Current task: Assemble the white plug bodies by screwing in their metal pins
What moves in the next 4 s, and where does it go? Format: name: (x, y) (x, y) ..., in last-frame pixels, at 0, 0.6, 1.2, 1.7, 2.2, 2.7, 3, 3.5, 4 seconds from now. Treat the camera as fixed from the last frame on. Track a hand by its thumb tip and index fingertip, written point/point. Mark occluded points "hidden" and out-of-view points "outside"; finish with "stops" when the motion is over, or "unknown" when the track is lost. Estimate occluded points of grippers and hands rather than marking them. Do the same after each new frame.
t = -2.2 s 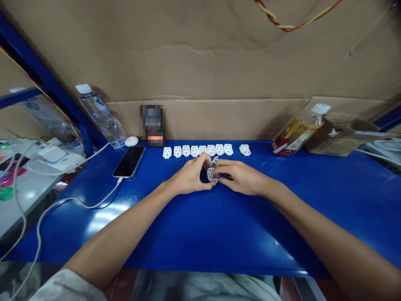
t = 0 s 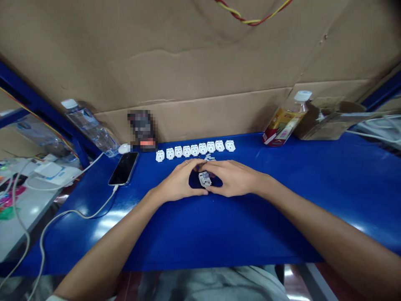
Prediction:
small purple-handled screwdriver: (200, 167) (214, 157) (212, 159) (210, 162) stops
left hand: (210, 194)/(211, 165) (207, 185)/(209, 168) stops
right hand: (210, 185)/(200, 173) (212, 165)/(216, 153) (209, 167)/(208, 153) (209, 172)/(202, 151) (211, 172)/(204, 155) (212, 171)/(204, 153) (212, 171)/(202, 153) (210, 170)/(204, 155) (212, 170)/(206, 153)

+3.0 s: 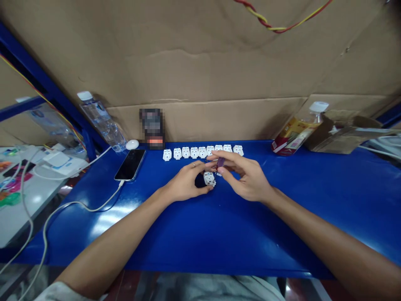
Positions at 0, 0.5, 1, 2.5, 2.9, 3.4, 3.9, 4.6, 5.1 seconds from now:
small purple-handled screwdriver: (220, 163) (219, 166) (219, 165) (228, 158) (222, 179) (225, 158) (220, 164) (216, 168) (214, 167)
right hand: (219, 174)/(212, 155) (218, 174)/(214, 157) (219, 173)/(215, 155) (227, 168)/(223, 147) (216, 183)/(213, 184) (225, 164)/(216, 154) (219, 171)/(219, 160) (215, 174)/(211, 159) (214, 178)/(206, 158)

